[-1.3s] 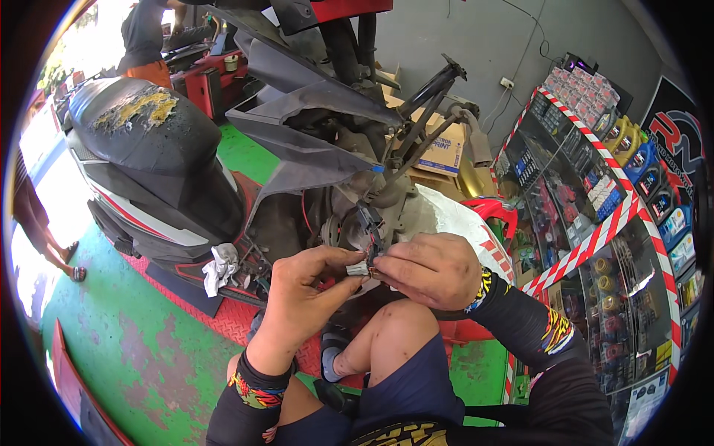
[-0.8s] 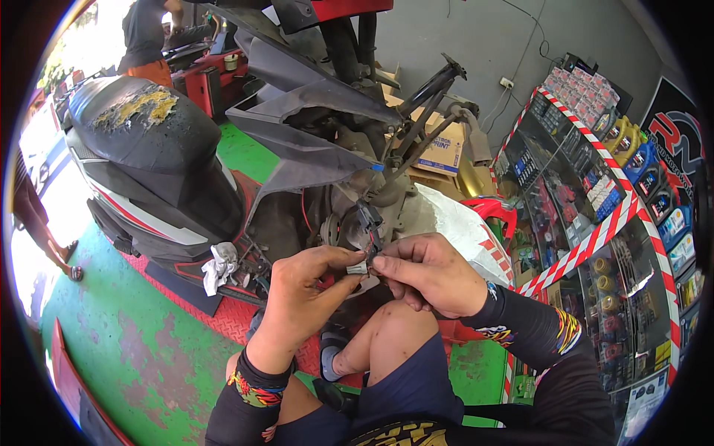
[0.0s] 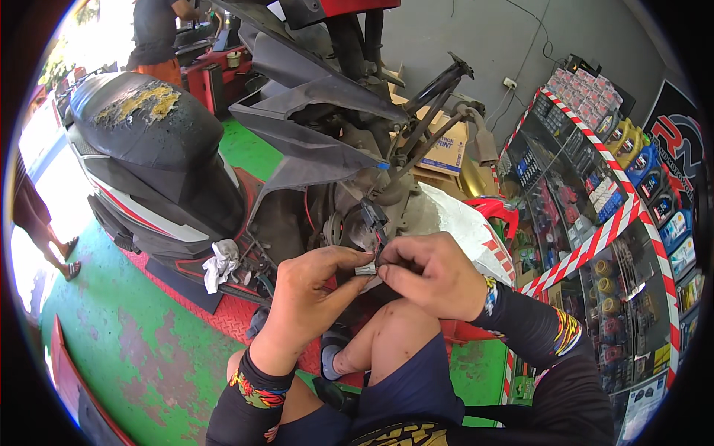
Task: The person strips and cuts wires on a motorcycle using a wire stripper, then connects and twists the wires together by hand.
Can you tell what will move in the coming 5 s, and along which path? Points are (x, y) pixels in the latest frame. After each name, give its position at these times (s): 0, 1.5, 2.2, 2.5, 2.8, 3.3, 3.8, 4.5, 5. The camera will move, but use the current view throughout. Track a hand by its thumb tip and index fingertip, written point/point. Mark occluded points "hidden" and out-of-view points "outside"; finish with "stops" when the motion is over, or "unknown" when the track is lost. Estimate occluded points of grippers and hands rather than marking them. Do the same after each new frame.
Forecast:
white plastic connector with red and black wires: (366, 269) (363, 268) (366, 264) (362, 262) (361, 261) (360, 263) (350, 258) stops
left hand: (364, 282)/(363, 257) (365, 281)/(359, 254) (365, 278)/(362, 249) (362, 278)/(357, 251) (363, 276)/(355, 249) (357, 276)/(355, 250) (350, 274)/(346, 247) (347, 267)/(348, 242) (349, 268)/(350, 241)
right hand: (390, 273)/(384, 264) (396, 275)/(383, 262) (376, 288)/(380, 256) (383, 278)/(380, 256) (391, 277)/(378, 256) (396, 272)/(379, 258) (381, 270)/(373, 251) (387, 266)/(372, 250) (394, 263)/(374, 249)

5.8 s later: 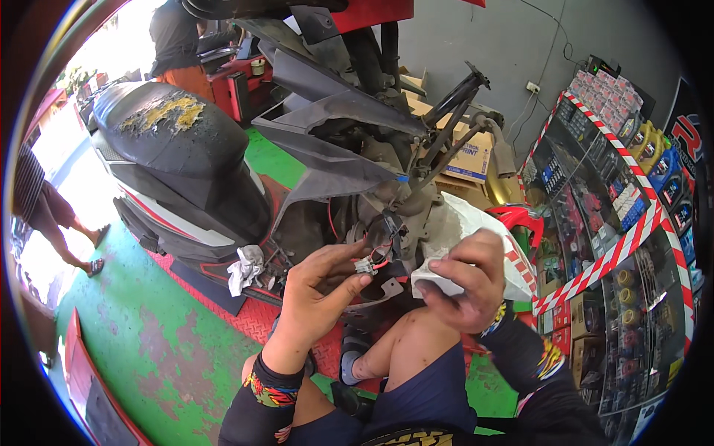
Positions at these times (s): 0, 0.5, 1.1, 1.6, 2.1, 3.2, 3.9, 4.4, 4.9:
roll of black electrical tape: hidden hidden hidden hidden hidden (311, 379) (327, 392) (312, 402) hidden
left hand: (364, 279)/(360, 244) (262, 264)/(269, 249) (253, 261)/(250, 255) (270, 284)/(264, 275) (276, 290)/(267, 281) (332, 389)/(313, 368) (350, 398)/(341, 385) (338, 403)/(331, 395) (351, 414)/(336, 401)
right hand: (418, 289)/(425, 270) (344, 348)/(349, 338) (335, 339)/(331, 325) (336, 353)/(342, 343) (322, 333)/(328, 325) (350, 378)/(349, 371) (382, 374)/(385, 366) (379, 377)/(373, 350) (356, 404)/(333, 378)

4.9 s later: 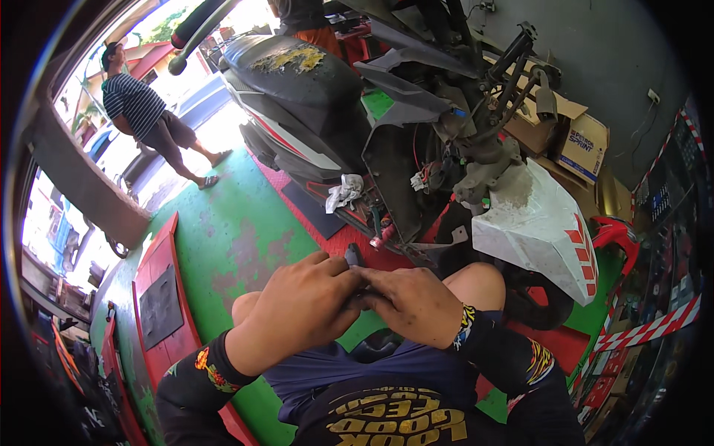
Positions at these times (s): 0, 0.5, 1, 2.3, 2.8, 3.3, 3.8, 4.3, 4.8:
white plastic connector with red and black wires: (419, 181) (419, 181) (419, 181) (419, 181) (427, 185) (439, 182) (438, 186) (442, 190) (448, 188)
left hand: (354, 305)/(349, 288) (385, 359)/(376, 349) (328, 226)/(325, 240) (401, 208)/(395, 182) (428, 200)/(427, 174) (444, 201)/(446, 170) (450, 205)/(448, 180) (447, 194)/(450, 185) (445, 191)/(449, 181)
right hand: (365, 302)/(358, 269) (407, 363)/(406, 359) (474, 316)/(462, 314) (465, 230)/(456, 177) (451, 210)/(448, 195) (465, 199)/(491, 169) (462, 199)/(474, 177) (460, 203)/(467, 195) (460, 202)/(466, 193)

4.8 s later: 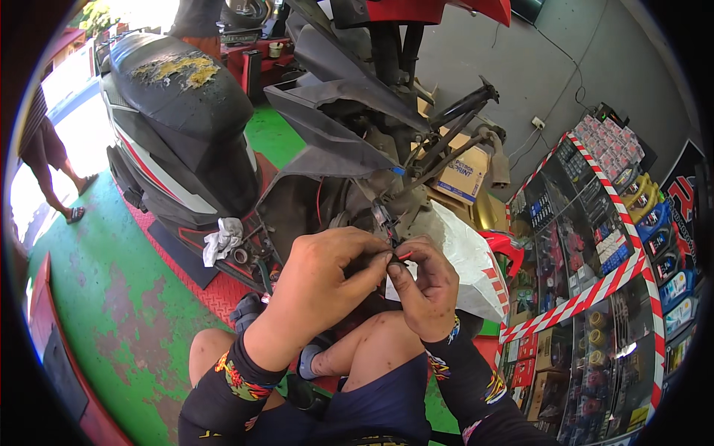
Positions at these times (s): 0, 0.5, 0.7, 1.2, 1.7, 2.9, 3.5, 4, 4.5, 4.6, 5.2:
white plastic connector with red and black wires: (385, 259) (379, 263) (380, 269) (368, 274) (349, 282) (359, 272) (361, 273) stops
left hand: (379, 261)/(381, 249) (367, 272)/(374, 256) (364, 279)/(375, 261) (361, 283)/(366, 266) (342, 289)/(349, 273) (349, 279)/(349, 261) (349, 278)/(348, 264) (355, 282)/(354, 274) (358, 275)/(355, 265) (360, 276)/(358, 267) (361, 286)/(361, 272)
right hand: (388, 266)/(393, 256) (374, 273)/(384, 264) (374, 275)/(384, 267) (374, 285)/(380, 270) (370, 289)/(376, 272) (370, 272)/(389, 259) (369, 283)/(367, 263) (370, 282)/(375, 269) (372, 279)/(376, 265) (372, 278)/(375, 265) (367, 273)/(366, 270)

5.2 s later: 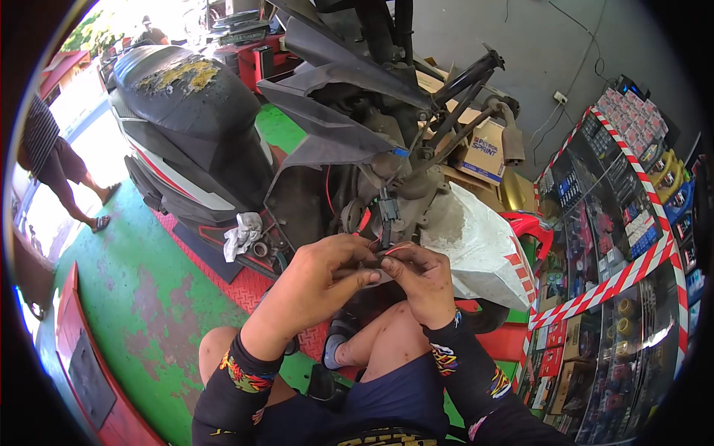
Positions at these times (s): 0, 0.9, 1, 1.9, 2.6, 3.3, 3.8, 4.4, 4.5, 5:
white plastic connector with red and black wires: (378, 260) (370, 263) (369, 261) (370, 256) (362, 257) (359, 262) (364, 261) (372, 262) (372, 261) (369, 256)
left hand: (372, 277)/(372, 262) (354, 278)/(369, 264) (352, 268)/(365, 253) (361, 267)/(359, 252) (354, 264)/(359, 252) (351, 265)/(351, 258) (351, 268)/(359, 258) (358, 274)/(366, 259) stops
right hand: (381, 263)/(381, 259) (378, 269)/(372, 258) (378, 267)/(371, 259) (377, 262)/(380, 252) (373, 257)/(390, 250) (364, 275)/(368, 261) (367, 271)/(372, 258) stops

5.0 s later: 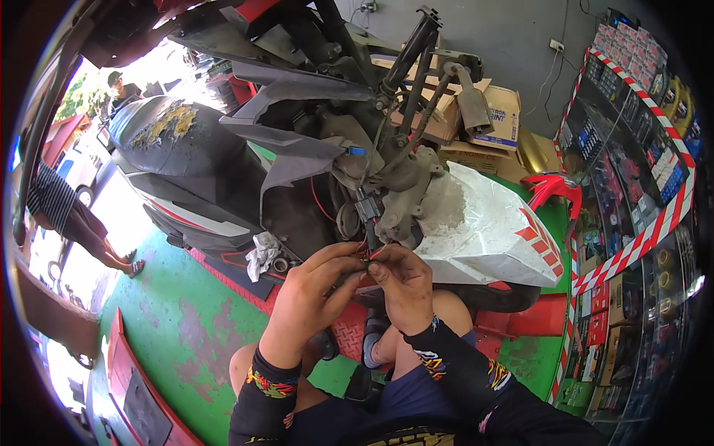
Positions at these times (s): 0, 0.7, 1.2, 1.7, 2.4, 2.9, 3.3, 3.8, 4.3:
white plastic connector with red and black wires: (366, 259) (362, 260) (362, 259) (358, 262) (353, 260) (352, 259) (349, 260) (353, 255) (356, 256)
left hand: (358, 279)/(359, 264) (350, 278)/(356, 263) (352, 279)/(355, 265) (357, 273)/(355, 259) (348, 267)/(345, 259) (347, 271)/(346, 262) (343, 268)/(340, 260) (344, 264)/(344, 257) (348, 269)/(352, 254)
right hand: (369, 270)/(368, 259) (369, 271)/(368, 257) (365, 272)/(363, 262) (372, 265)/(369, 263) (358, 272)/(360, 263) (358, 275)/(358, 255) (357, 271)/(357, 259) (361, 261)/(362, 246) (368, 261)/(377, 248)

